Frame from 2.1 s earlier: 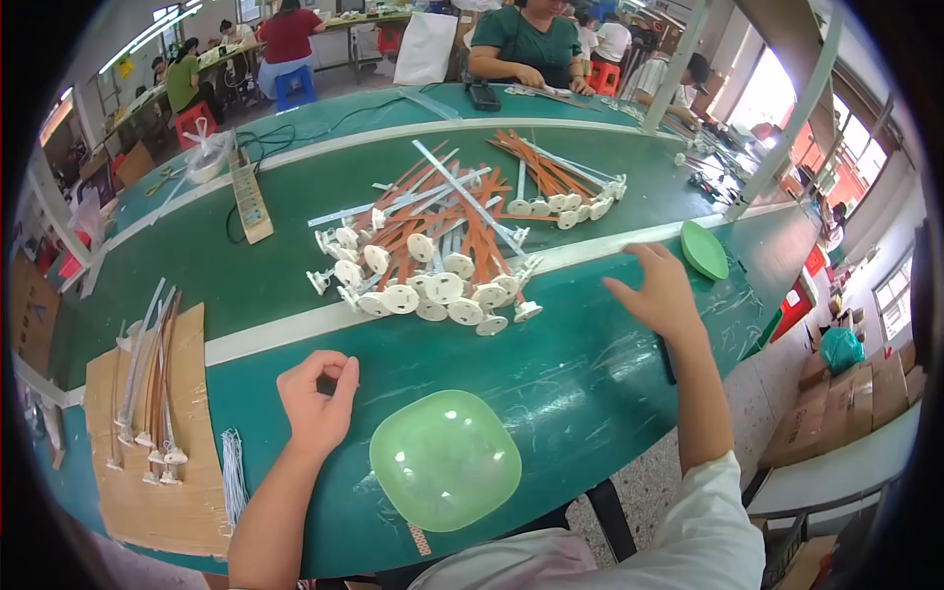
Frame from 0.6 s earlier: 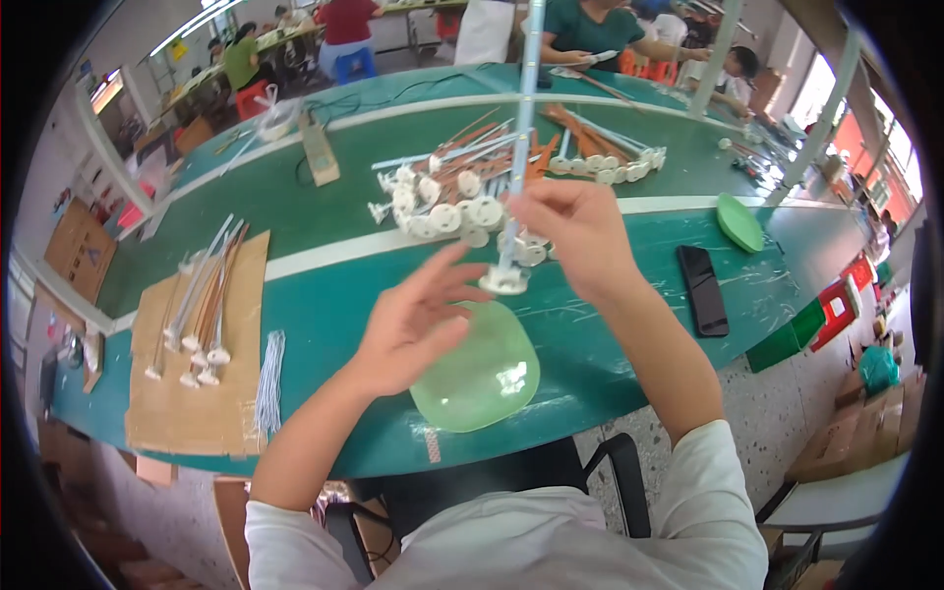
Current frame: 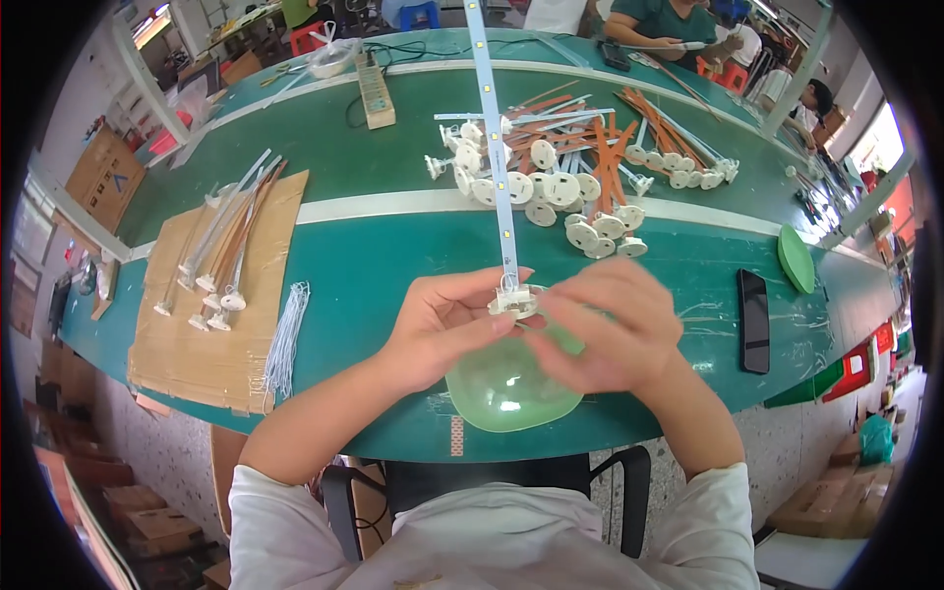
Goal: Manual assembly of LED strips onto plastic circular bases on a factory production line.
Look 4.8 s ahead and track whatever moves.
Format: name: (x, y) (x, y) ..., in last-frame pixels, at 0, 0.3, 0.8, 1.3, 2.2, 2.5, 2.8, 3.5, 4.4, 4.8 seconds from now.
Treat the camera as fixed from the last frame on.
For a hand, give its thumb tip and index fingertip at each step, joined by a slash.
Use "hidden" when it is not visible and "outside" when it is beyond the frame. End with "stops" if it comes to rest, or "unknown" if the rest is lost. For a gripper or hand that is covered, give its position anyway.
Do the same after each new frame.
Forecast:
LED strip with round white base: (496, 155) (486, 178) (432, 193) (376, 262) (411, 293) (411, 295) (403, 295) (444, 303) (468, 294) (448, 292)
left hand: (507, 322)/(531, 273) (499, 339)/(519, 283) (465, 274)/(483, 227) (475, 294)/(479, 241) (480, 332)/(489, 263) (490, 343)/(499, 277) (483, 332)/(490, 266) (471, 320)/(479, 264) (465, 319)/(486, 273) (466, 317)/(478, 269)
right hand: (551, 305)/(559, 288) (531, 326)/(529, 320) (542, 275)/(548, 268) (530, 369)/(522, 363) (529, 292)/(524, 282) (534, 283)/(535, 274) (530, 283)/(527, 276) (517, 322)/(514, 312) (515, 331)/(509, 318) (510, 319)/(509, 311)

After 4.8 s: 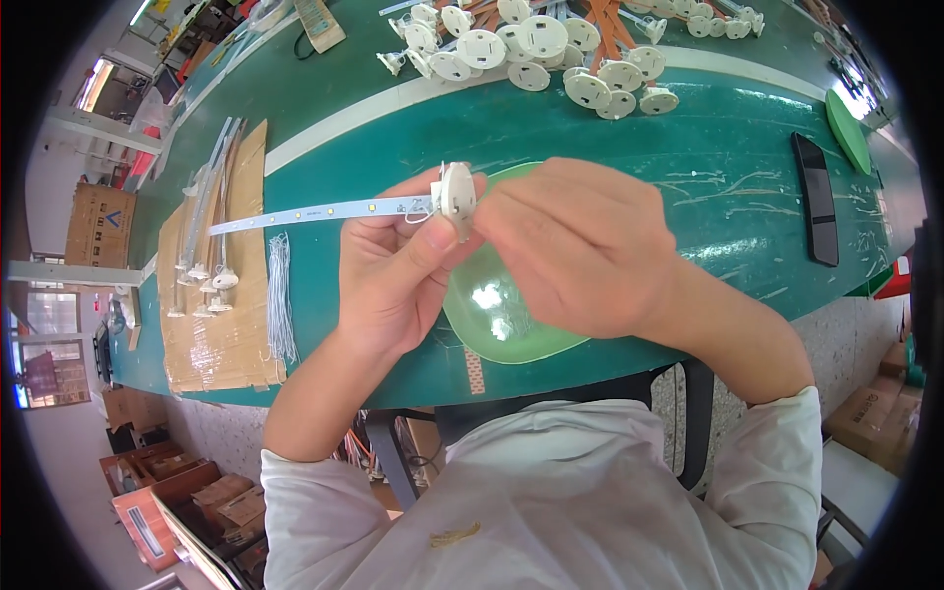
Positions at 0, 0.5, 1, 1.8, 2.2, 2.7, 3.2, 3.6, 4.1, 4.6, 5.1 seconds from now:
LED strip with round white base: (339, 211) (344, 212) (344, 221) (348, 217) (350, 208) (144, 210) (183, 251) stops
LED strip with round white base: hidden hidden hidden hidden hidden hidden hidden hidden (459, 5) (349, 43) (403, 104)
left hand: (438, 228)/(447, 161) (431, 243)/(448, 165) (431, 264)/(445, 171) (424, 271)/(454, 172) (416, 252)/(442, 162) (189, 249)/(182, 249) (233, 174)/(219, 161) (540, 10)/(517, 6) (417, 23)/(373, 58) (471, 233)/(511, 179) (446, 218)/(494, 208)
right hand: (501, 218)/(490, 208) (500, 228)/(493, 222) (505, 232)/(495, 230) (511, 262)/(504, 235) (498, 235)/(495, 214) (510, 192)/(501, 170) (503, 193)/(496, 182) (511, 206)/(509, 199) (510, 169)/(521, 142) (509, 232)/(516, 196) (513, 220)/(495, 196)

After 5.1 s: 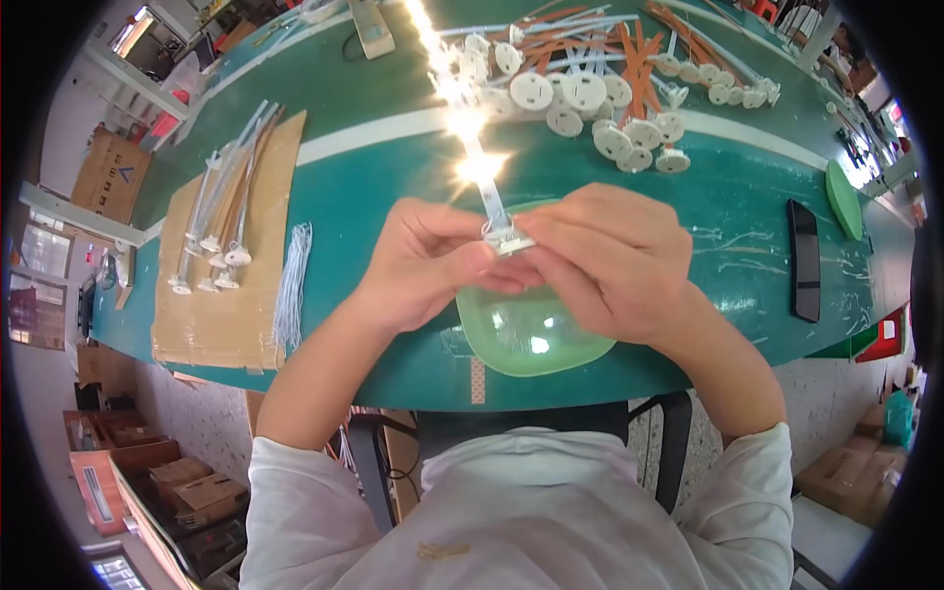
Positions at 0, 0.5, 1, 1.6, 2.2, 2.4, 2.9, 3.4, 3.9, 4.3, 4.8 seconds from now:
LED strip with round white base: (463, 125) (393, 116) (387, 122) (393, 129) (378, 173) (379, 197) (379, 184) (389, 206) (380, 192) (202, 127) hidden
left hand: (484, 234)/(523, 233) (459, 207)/(468, 175) (477, 229)/(493, 187) (481, 206)/(493, 200) (471, 210)/(491, 181) (479, 226)/(497, 167) (488, 240)/(502, 181) (475, 238)/(499, 179) (484, 240)/(507, 189) (239, 160)/(238, 176) (264, 125)/(255, 118)
right hand: (541, 245)/(533, 222) (569, 320)/(556, 299) (540, 264)/(528, 251) (548, 198)/(531, 187) (539, 219)/(544, 202) (539, 230)/(542, 219) (536, 263)/(520, 247) (532, 253)/(529, 236) (527, 255)/(527, 238) (529, 241)/(533, 212) (517, 250)/(520, 238)

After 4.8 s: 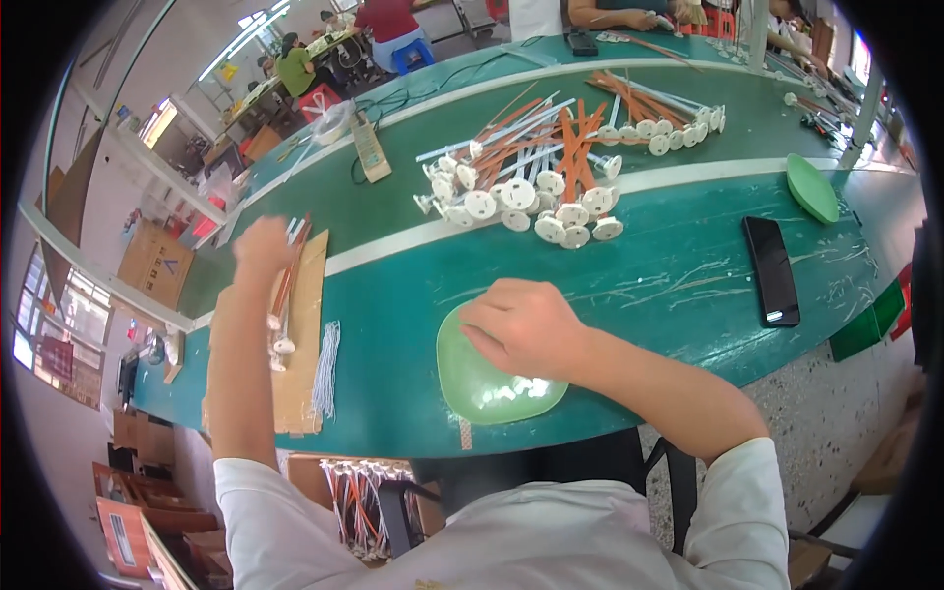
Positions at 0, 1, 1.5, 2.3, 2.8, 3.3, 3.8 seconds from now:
LED strip with round white base: hidden (396, 132) (388, 209) (382, 224) (386, 240) (372, 239) (363, 251)
left hand: (293, 245)/(285, 238) (431, 270)/(455, 274) (453, 356)/(470, 303) (463, 343)/(471, 283) (471, 343)/(476, 284) (465, 333)/(466, 274) (448, 331)/(449, 273)
right hand: (478, 330)/(477, 321) (481, 297)/(474, 276) (481, 337)/(466, 330) (491, 324)/(471, 298) (494, 321)/(477, 301) (508, 319)/(502, 305) (528, 385)/(523, 380)

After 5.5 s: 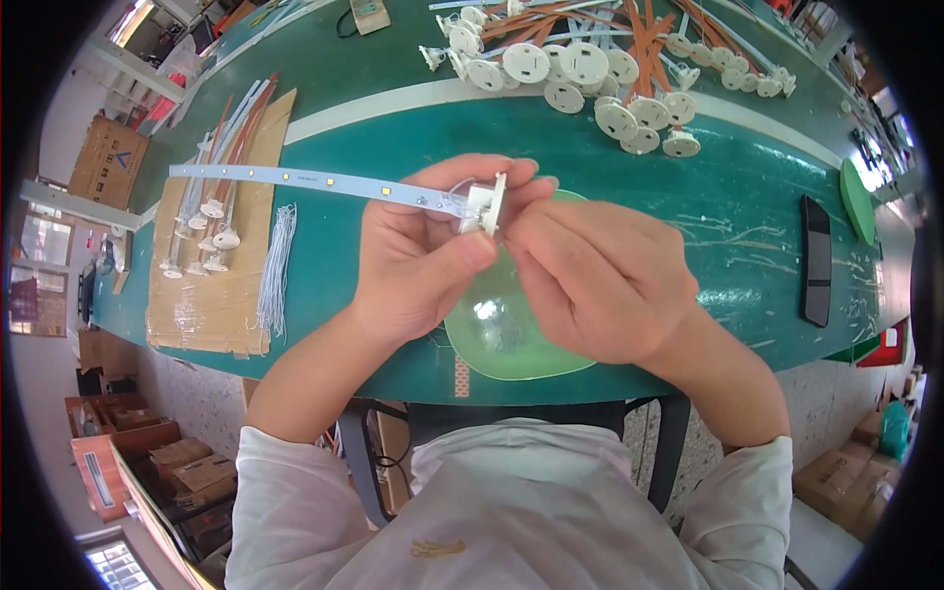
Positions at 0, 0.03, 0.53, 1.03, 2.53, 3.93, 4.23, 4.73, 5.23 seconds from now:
LED strip with round white base: (342, 184) (341, 179) (293, 122) hidden hidden hidden hidden hidden hidden
LED strip with round white base: hidden hidden hidden hidden (487, 24) (403, 23) (324, 11) (267, 39) (335, 68)
left hand: (476, 244)/(500, 151) (477, 247)/(502, 153) (448, 163)/(447, 104) (235, 165)/(212, 173) (456, 54)/(529, 97) (521, 242)/(561, 169) (498, 172)/(516, 97) (503, 151)/(507, 103) (469, 113)/(501, 101)
right hand: (525, 237)/(524, 226) (524, 237)/(524, 226) (495, 216)/(496, 190) (500, 222)/(509, 218) (540, 191)/(531, 165) (557, 238)/(547, 244) (563, 254)/(549, 232) (539, 279)/(541, 271) (531, 207)/(523, 192)

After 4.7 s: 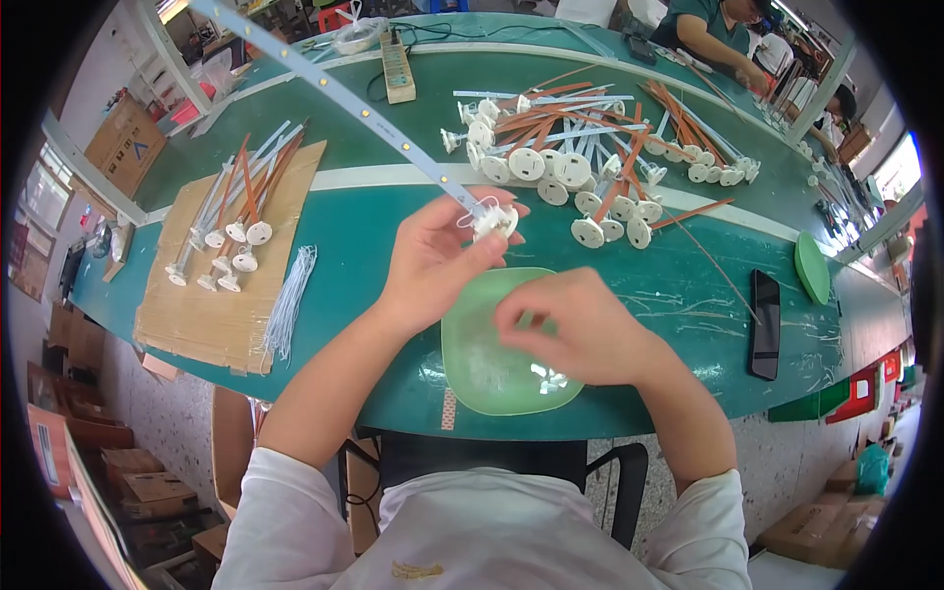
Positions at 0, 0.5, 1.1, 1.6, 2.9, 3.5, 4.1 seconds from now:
LED strip with round white base: (361, 114) (402, 146) (459, 168) (459, 181) (456, 201) (244, 158) (305, 171)
left hand: (506, 236)/(512, 198) (486, 205)/(507, 195) (510, 239)/(536, 212) (499, 233)/(530, 217) (500, 246)/(527, 234) (260, 204)/(239, 210) (610, 188)/(619, 184)
right hand: (520, 337)/(522, 331) (520, 281)/(515, 269) (535, 258)/(538, 246) (533, 261)/(534, 254) (536, 253)/(537, 242) (499, 335)/(497, 332) (494, 359)/(487, 348)

